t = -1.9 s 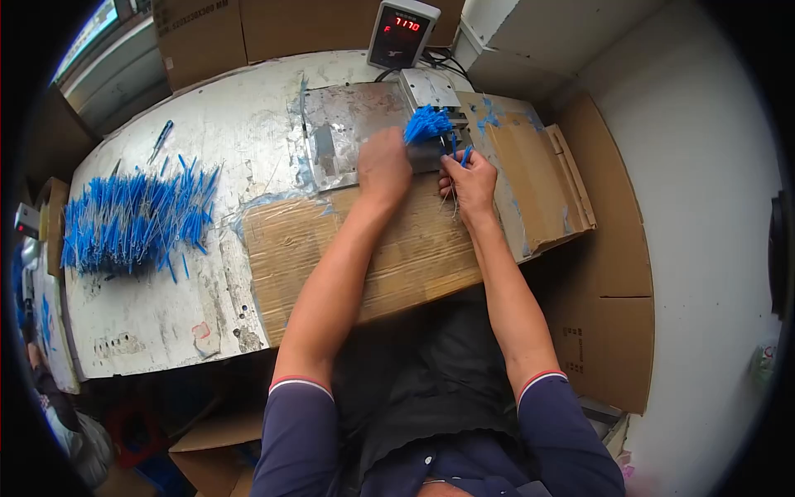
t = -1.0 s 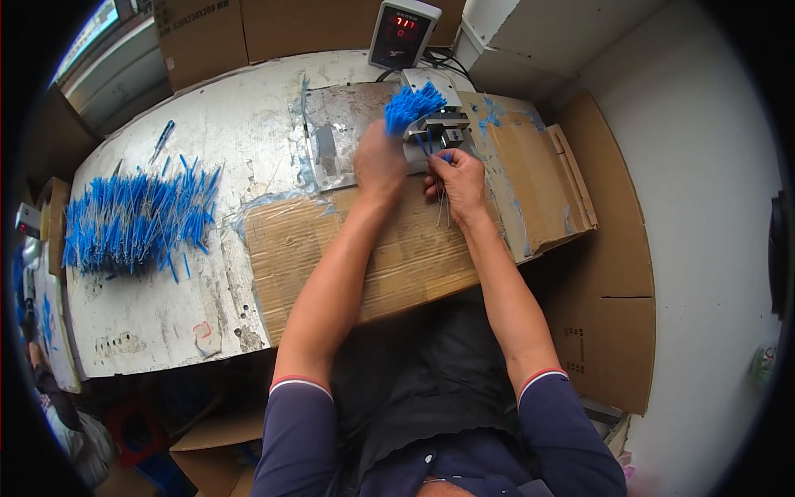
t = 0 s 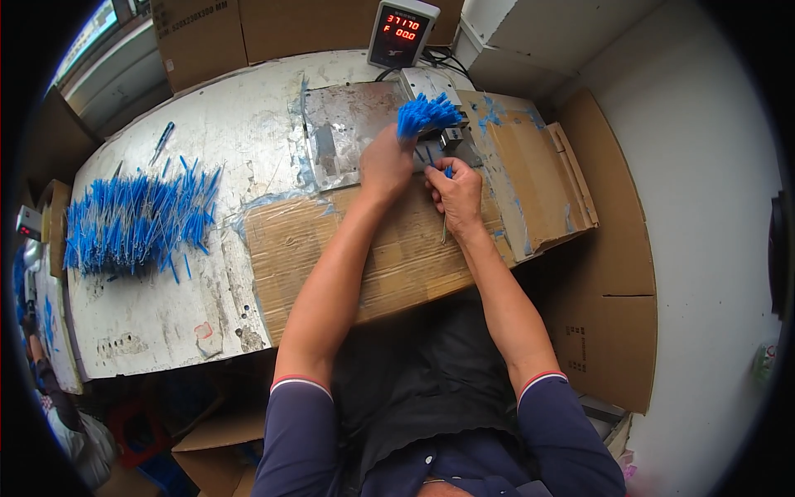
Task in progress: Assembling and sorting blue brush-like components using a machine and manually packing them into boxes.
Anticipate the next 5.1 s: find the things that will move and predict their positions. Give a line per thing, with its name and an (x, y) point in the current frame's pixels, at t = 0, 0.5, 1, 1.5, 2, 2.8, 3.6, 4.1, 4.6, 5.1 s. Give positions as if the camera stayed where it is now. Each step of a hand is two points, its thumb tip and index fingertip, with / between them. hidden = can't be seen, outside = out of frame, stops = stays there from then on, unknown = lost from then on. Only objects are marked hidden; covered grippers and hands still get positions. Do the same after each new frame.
large bundle of blue-tipped wire brushes: (421, 121) (401, 109) (407, 113) (412, 117) (422, 127) (405, 112) (424, 129) (423, 127) (416, 119) (433, 129)
small bunch of blue-tipped wire brushes: (436, 169) (447, 154) (448, 151) (449, 146) (448, 151) (442, 142) hidden hidden hidden hidden
single blue-tipped wire brush: hidden hidden hidden hidden (419, 195) (419, 195) (419, 195) (432, 185) (443, 158) (444, 152)
single blue-tipped wire brush: hidden hidden hidden hidden hidden (414, 198) (414, 198) (414, 198) (433, 165) (425, 167)
right hand: (426, 169)/(429, 167) (443, 158)/(447, 163) (445, 156)/(448, 159) (447, 152)/(447, 155) (449, 158)/(451, 170) (444, 151)/(441, 158) (423, 203)/(435, 204) (440, 193)/(446, 196) (445, 169)/(450, 173) (447, 160)/(452, 158)

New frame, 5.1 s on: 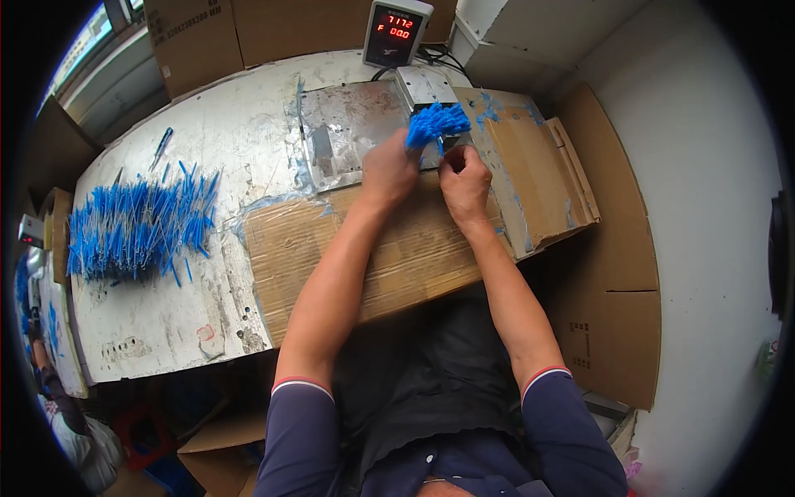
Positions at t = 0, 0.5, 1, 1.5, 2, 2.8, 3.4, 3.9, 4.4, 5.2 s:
large bundle of blue-tipped wire brushes: (429, 127) (400, 109) (397, 109) (403, 113) (416, 121) (400, 112) (401, 112) (414, 126) (409, 128) (384, 162)
single blue-tipped wire brush: (423, 165) (416, 167) (416, 167) (416, 167) (425, 156) (438, 140) (439, 138) (435, 139) hidden hidden
left hand: (422, 146)/(416, 142) (399, 133)/(392, 128) (397, 131)/(389, 129) (398, 133)/(391, 125) (406, 141)/(400, 135) (394, 133)/(387, 129) (394, 130)/(385, 126) (396, 144)/(391, 142) (390, 145)/(388, 142) (401, 172)/(395, 168)
right hand: (444, 158)/(449, 155) (439, 144)/(446, 144) (437, 144)/(444, 145) (441, 142)/(446, 145) (415, 181)/(426, 182) (440, 152)/(442, 156) (439, 145)/(442, 153) (437, 147)/(440, 154) (444, 137)/(442, 150) (415, 109)/(397, 130)

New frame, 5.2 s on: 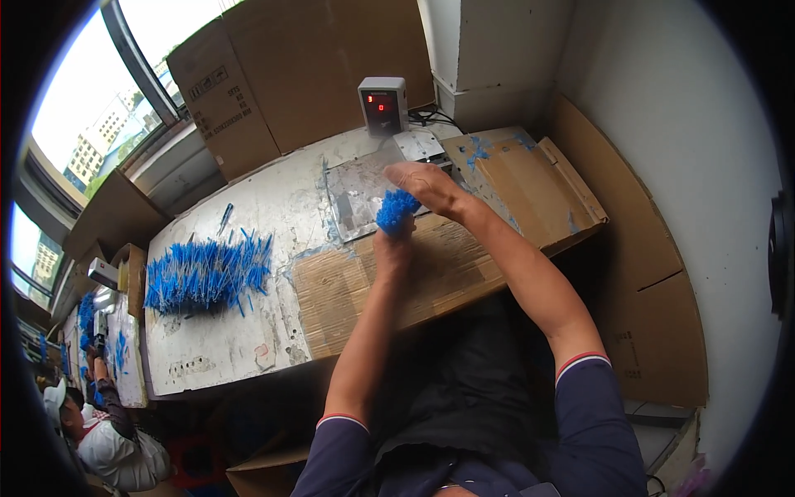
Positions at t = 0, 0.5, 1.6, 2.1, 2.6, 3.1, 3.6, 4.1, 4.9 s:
large bundle of blue-tipped wire brushes: (396, 212) (393, 219) (387, 217) (416, 222) (238, 330) (149, 352) (124, 372) (213, 388) (330, 314)
left hand: (410, 218)/(407, 216) (413, 224)/(409, 214) (403, 226)/(400, 221) (411, 243)/(405, 239) (239, 356)/(230, 361) (156, 381)/(154, 382) (144, 384)/(139, 391) (222, 405)/(218, 411) (356, 331)/(367, 337)
right hand: (388, 168)/(391, 185) (372, 184)/(372, 182) (380, 212)/(385, 203) (418, 200)/(414, 202) (412, 188)/(399, 203) (405, 198)/(398, 217) (390, 217)/(394, 229) (380, 227)/(386, 235) (324, 321)/(308, 300)

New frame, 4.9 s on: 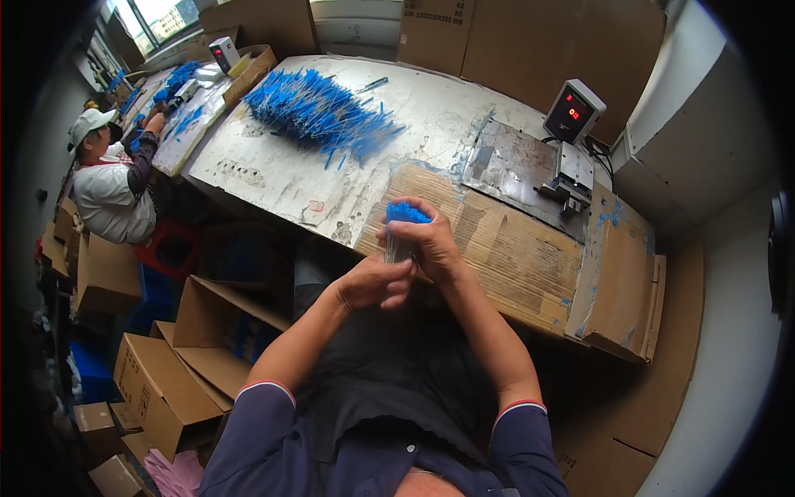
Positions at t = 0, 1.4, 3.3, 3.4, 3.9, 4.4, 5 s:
large bundle of blue-tipped wire brushes: (402, 226) (234, 194) (406, 301) (397, 309) stops
left hand: (410, 258)/(412, 271) (217, 207)/(213, 206) (377, 301)/(381, 296) (384, 305)/(389, 301) (377, 299)/(385, 295) (384, 307)/(392, 299) (381, 305)/(383, 290)
right hand: (393, 227)/(393, 200) (443, 197)/(444, 192) (392, 305)/(392, 300) (384, 314)/(383, 305) (386, 311)/(386, 296) stops

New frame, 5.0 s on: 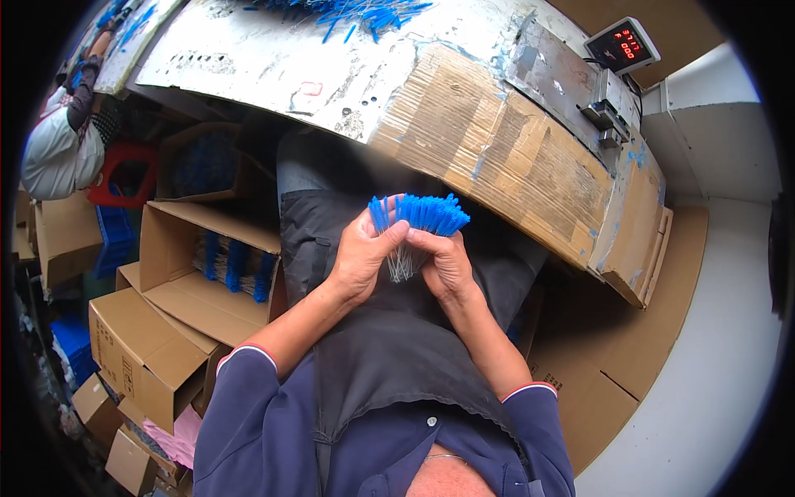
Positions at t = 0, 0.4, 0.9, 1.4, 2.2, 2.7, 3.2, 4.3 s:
large bundle of blue-tipped wire brushes: (415, 226) (413, 225) (416, 225) (410, 237) (406, 249) stops
left hand: (404, 220)/(401, 198) (398, 215)/(397, 195) (394, 215)/(396, 205) (397, 232)/(402, 224) (394, 243)/(393, 229) (395, 243)/(393, 233) (393, 244)/(397, 235) (398, 245)/(396, 227)
right hand: (410, 232)/(410, 211) (413, 231)/(415, 207) (413, 228)/(412, 210) (394, 245)/(393, 235) (402, 259)/(399, 243) (405, 259)/(403, 242) (407, 259)/(406, 244) (404, 259)/(398, 245)

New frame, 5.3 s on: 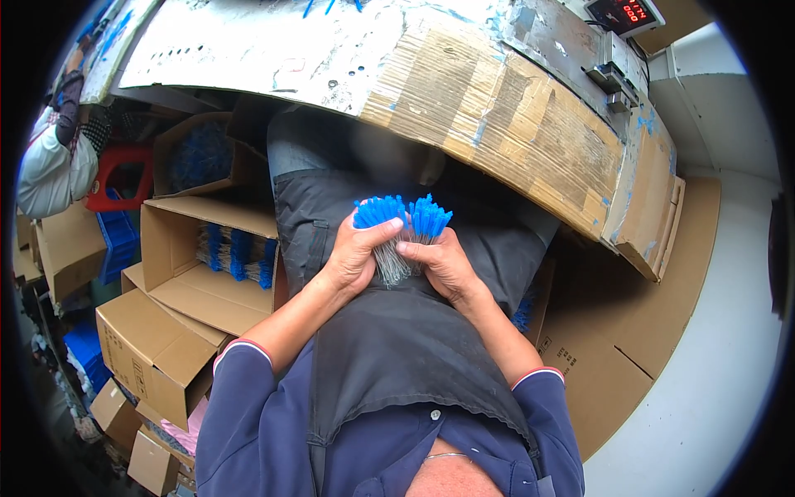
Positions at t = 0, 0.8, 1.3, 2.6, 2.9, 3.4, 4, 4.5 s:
large bundle of blue-tipped wire brushes: (401, 229) (406, 225) (401, 225) (386, 228) (332, 222) (360, 230) (392, 240) (404, 246)
left hand: (397, 223)/(397, 212) (399, 223)/(408, 207) (400, 219)/(403, 204) (405, 247)/(411, 229) (363, 227)/(362, 209) (409, 261)/(410, 236) (410, 267)/(409, 255) (398, 238)/(409, 218)
right hand: (402, 243)/(396, 220) (407, 234)/(401, 220) (400, 239)/(397, 218) (380, 282)/(367, 266) (396, 225)/(386, 219) (319, 259)/(317, 235) (391, 202)/(361, 208) (420, 233)/(405, 231)

